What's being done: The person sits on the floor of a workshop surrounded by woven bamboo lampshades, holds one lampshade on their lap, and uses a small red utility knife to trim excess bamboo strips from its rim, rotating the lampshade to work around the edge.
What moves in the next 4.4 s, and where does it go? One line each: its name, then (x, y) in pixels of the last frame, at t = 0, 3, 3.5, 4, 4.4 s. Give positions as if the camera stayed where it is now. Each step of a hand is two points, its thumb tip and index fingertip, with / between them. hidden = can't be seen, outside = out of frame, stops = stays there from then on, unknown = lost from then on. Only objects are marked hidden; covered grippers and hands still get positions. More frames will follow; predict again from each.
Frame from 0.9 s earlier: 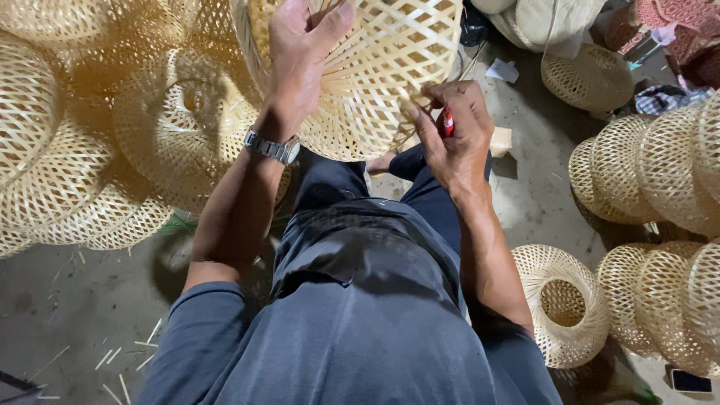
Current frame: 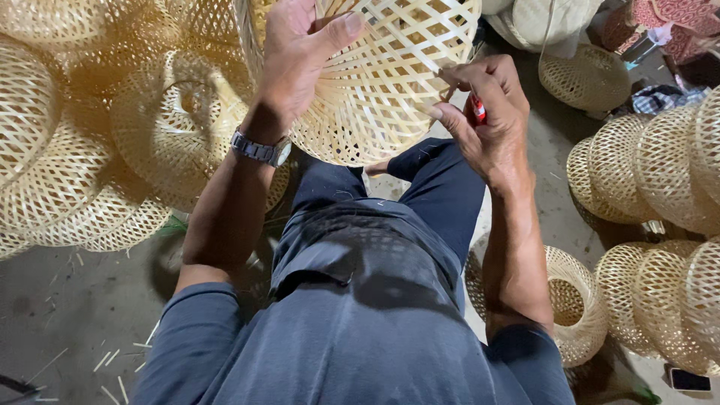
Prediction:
woven bamboo lampshade: (358, 54) hidden hidden hidden (342, 68)
red utility knife with a long handle: (477, 110) (435, 143) (458, 169) (447, 141) (465, 165)
right hand: (426, 111)/(452, 75) (403, 145)/(448, 84) (413, 143)/(416, 95) (426, 131)/(446, 92) (428, 132)/(430, 85)

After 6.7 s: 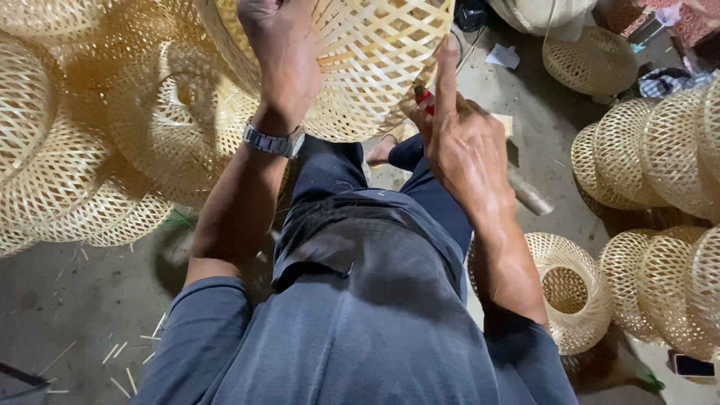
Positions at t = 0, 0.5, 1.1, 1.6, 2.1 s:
woven bamboo lampshade: (326, 39) (326, 40) outside (274, 2) (270, 18)
red utility knife with a long handle: (467, 141) (453, 151) (441, 152) (440, 147) (441, 127)
left hand: outside outside (314, 28)/(293, 0) (339, 54)/(320, 39) (318, 57)/(292, 43)
right hand: (414, 112)/(459, 43) (420, 119)/(426, 80) (456, 92)/(456, 51) (459, 79)/(460, 39) (438, 83)/(455, 46)

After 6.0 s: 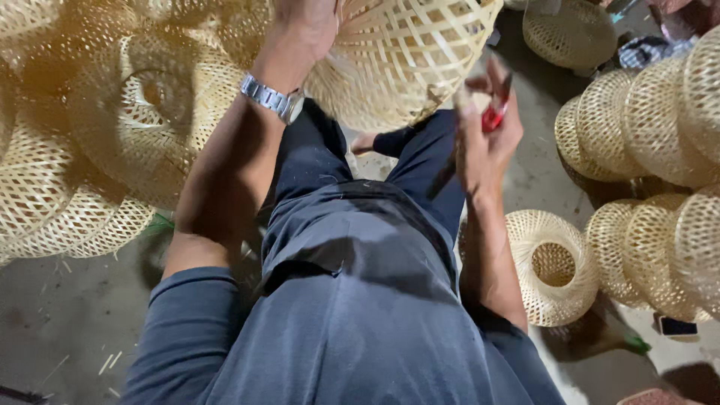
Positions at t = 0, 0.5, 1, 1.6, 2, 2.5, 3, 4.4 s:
woven bamboo lampshade: hidden (370, 40) (361, 16) (345, 14) (335, 24) (312, 36) (301, 32) (300, 47)
red utility knife with a long handle: (481, 129) (466, 113) (481, 123) (462, 111) (456, 112) (470, 108) (474, 106) (488, 118)
right hand: (455, 98)/(480, 68) (440, 89)/(459, 63) (453, 88)/(480, 63) (415, 86)/(446, 49) (421, 91)/(447, 44) (459, 96)/(481, 56) (445, 84)/(487, 27) (435, 100)/(413, 64)

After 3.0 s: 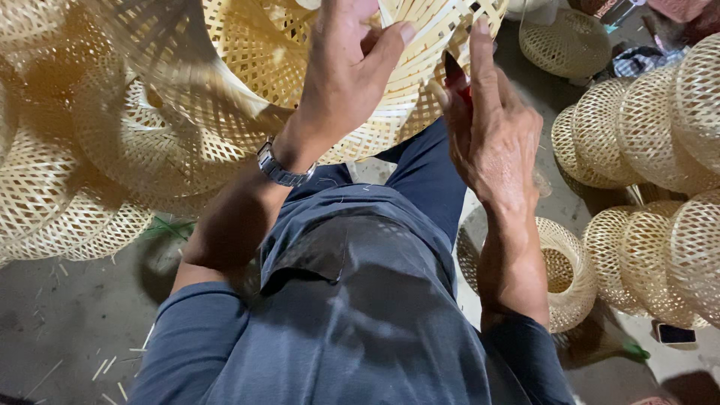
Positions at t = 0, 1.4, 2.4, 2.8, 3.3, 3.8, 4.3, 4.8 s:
woven bamboo lampshade: (304, 39) (303, 54) (290, 48) (273, 42) (274, 39) (267, 41) (274, 39) (290, 39)
red utility knife with a long handle: (472, 113) (486, 125) (439, 109) (464, 98) (435, 132) (482, 111) (477, 94) (442, 97)
left hand: (405, 28)/outside (392, 61)/(378, 6) (378, 7)/(371, 18) (393, 24)/(372, 16) (379, 10)/outside (385, 23)/outside (385, 24)/outside (375, 13)/outside
right hand: (445, 91)/(486, 35) (434, 107)/(413, 71) (411, 101)/(449, 40) (420, 82)/(437, 22) (397, 112)/(401, 65) (415, 78)/(419, 26) (415, 73)/(416, 25) (408, 92)/(431, 31)

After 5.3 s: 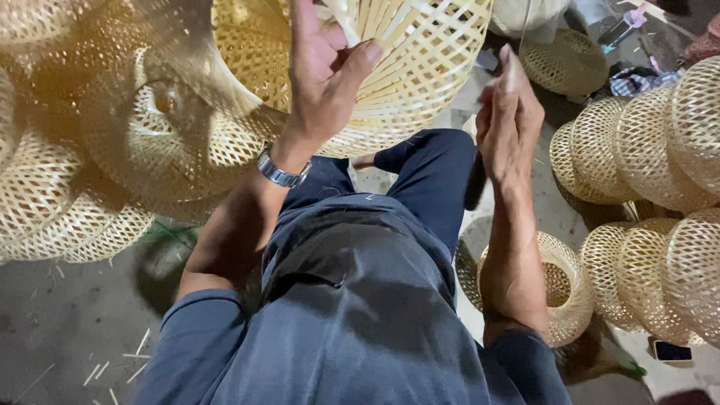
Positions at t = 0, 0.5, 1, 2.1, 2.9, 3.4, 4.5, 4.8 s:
woven bamboo lampshade: (315, 39) (319, 52) (339, 58) (361, 64) (363, 57) (365, 55) (357, 61) (353, 63)
red utility knife with a long handle: (484, 152) (430, 141) (470, 137) (465, 139) (459, 162) (438, 182) (464, 160) (482, 147)
left hand: (374, 43)/outside (361, 41)/(339, 21) (343, 58)/(323, 4) (335, 41)/(322, 5) (315, 24)/(311, 2) (325, 14)/(334, 8) (349, 27)/(352, 28) (359, 30)/(358, 20)
right hand: (503, 78)/(503, 54) (398, 132)/(429, 88) (444, 111)/(463, 81) (426, 116)/(460, 74) (429, 130)/(443, 117) (446, 145)/(432, 139) (456, 136)/(450, 132) (448, 123)/(467, 106)

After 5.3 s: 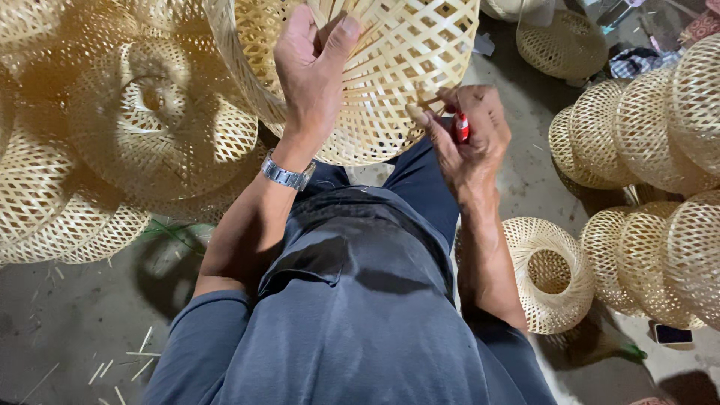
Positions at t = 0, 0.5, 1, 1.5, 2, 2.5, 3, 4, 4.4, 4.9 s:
woven bamboo lampshade: (340, 51) (329, 42) (305, 26) (300, 34) (303, 49) (312, 53) (301, 57) (313, 57) stops
red utility knife with a long handle: (462, 133) (468, 128) (445, 110) (463, 136) (470, 125) (527, 105) (472, 128) (472, 130) (487, 132) (467, 138)
left hand: (349, 26)/(338, 37) (364, 40)/(353, 10) (384, 63)/(353, 13) (383, 74)/(353, 21) (377, 68)/(361, 34) (368, 74)/(353, 33) (380, 90)/(349, 39) (383, 90)/(363, 32) (378, 87)/(367, 40) (383, 91)/(370, 38)
right hand: (417, 114)/(443, 93) (458, 105)/(475, 66) (412, 105)/(454, 43) (406, 118)/(413, 60) (412, 112)/(401, 72) (531, 20)/outside (431, 122)/(459, 59) (419, 124)/(420, 58) (439, 112)/(415, 76) (416, 135)/(425, 63)

